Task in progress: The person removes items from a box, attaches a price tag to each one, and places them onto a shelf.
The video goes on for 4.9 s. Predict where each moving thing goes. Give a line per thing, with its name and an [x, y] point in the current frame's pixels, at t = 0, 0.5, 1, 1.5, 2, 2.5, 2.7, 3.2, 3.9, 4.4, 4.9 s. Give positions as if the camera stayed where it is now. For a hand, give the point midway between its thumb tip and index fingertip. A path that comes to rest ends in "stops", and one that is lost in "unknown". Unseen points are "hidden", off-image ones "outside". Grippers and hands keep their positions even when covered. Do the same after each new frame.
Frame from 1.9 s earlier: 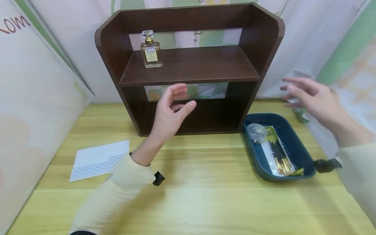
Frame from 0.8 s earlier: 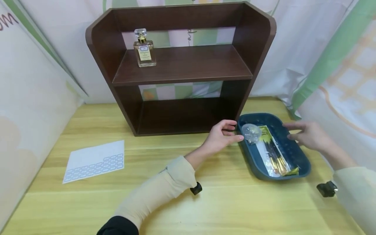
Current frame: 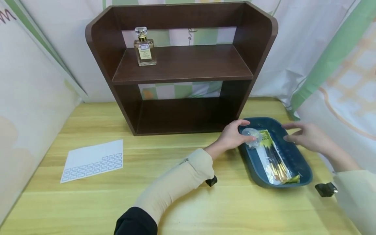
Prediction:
small clear round jar of metal beads: [251, 137] [253, 136] [254, 136] [255, 137] [256, 138] [258, 137] [259, 137] [260, 132] [243, 130] [225, 133] [208, 143]
left hand: [261, 130] [264, 134] [263, 135] [263, 137] [264, 138] [266, 137] [268, 136] [269, 131] [254, 129] [236, 133] [219, 142]

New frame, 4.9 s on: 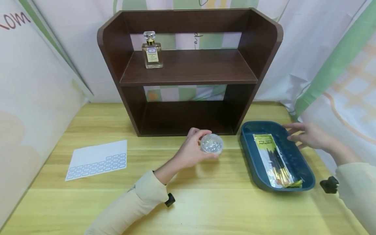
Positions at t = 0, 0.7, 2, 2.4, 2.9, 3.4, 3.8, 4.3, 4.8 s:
small clear round jar of metal beads: [211, 145] [190, 155] [182, 159] stops
white sheet of blue-bordered labels: [97, 160] [97, 160] [97, 160] [97, 160] [97, 160] [98, 159] [98, 159] [100, 158] [111, 152]
left hand: [223, 145] [201, 153] [183, 150] [152, 147] [117, 152] [111, 158] [112, 159] [114, 159] [115, 155]
right hand: [293, 132] [293, 132] [277, 122] [247, 117] [207, 121] [178, 128] [164, 134] [151, 140] [143, 142]

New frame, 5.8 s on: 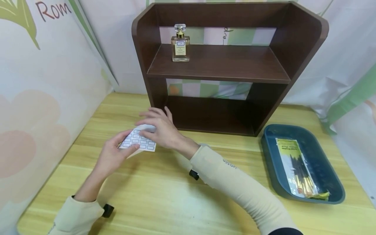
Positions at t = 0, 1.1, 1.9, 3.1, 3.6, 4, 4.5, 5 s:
white sheet of blue-bordered labels: [138, 140] [138, 143] [139, 144] [134, 133] [126, 135] [128, 139] [138, 143] [144, 148]
small price tag sticker: hidden hidden hidden [160, 137] [179, 138] [189, 139] [193, 141] [199, 142]
left hand: [145, 137] [145, 139] [145, 140] [133, 134] [126, 137] [131, 140] [139, 143] [152, 150]
right hand: [146, 129] [147, 133] [149, 135] [167, 137] [187, 138] [199, 139] [203, 141] [209, 142]

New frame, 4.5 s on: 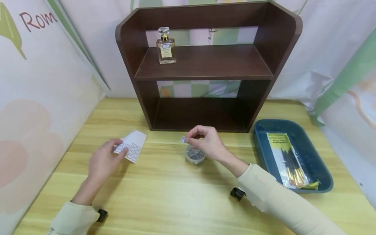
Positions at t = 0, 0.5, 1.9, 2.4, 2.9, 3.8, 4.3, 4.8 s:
white sheet of blue-bordered labels: [130, 146] [136, 150] [128, 150] stops
small price tag sticker: [184, 140] [190, 141] [199, 148] stops
left hand: [132, 146] [145, 152] [177, 147] [197, 150] [202, 151] stops
right hand: [194, 140] [200, 141] [210, 149] [208, 149] stops

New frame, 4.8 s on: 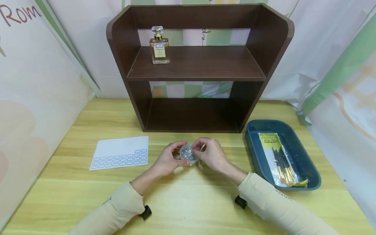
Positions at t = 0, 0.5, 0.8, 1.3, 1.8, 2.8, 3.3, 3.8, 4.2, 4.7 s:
small clear round jar of metal beads: [189, 153] [189, 154] [189, 154] [189, 154] [189, 154] [189, 154] [190, 154] [190, 153] [191, 149] [194, 130]
small price tag sticker: [192, 150] [191, 150] [191, 150] [191, 150] [191, 150] [191, 150] [191, 149] [192, 149] [193, 145] [195, 125]
left hand: [196, 152] [197, 152] [197, 152] [196, 152] [197, 154] [199, 154] [199, 153] [199, 153] [200, 149] [203, 131]
right hand: [200, 150] [200, 149] [201, 149] [210, 135] [243, 99] [302, 16] [294, 19] stops

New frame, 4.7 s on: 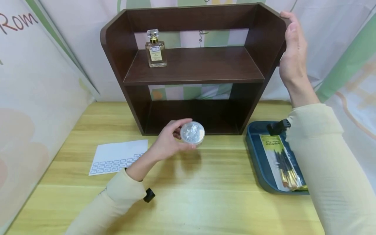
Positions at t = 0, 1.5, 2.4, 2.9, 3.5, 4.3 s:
small clear round jar of metal beads: [192, 133] [217, 52] [221, 54] stops
small price tag sticker: [194, 129] [219, 47] [222, 45] stops
left hand: [202, 134] [228, 52] [230, 48] [229, 48] [226, 52] [264, 125]
right hand: [295, 19] [295, 18] [295, 19] [295, 19] [295, 18] [295, 94]

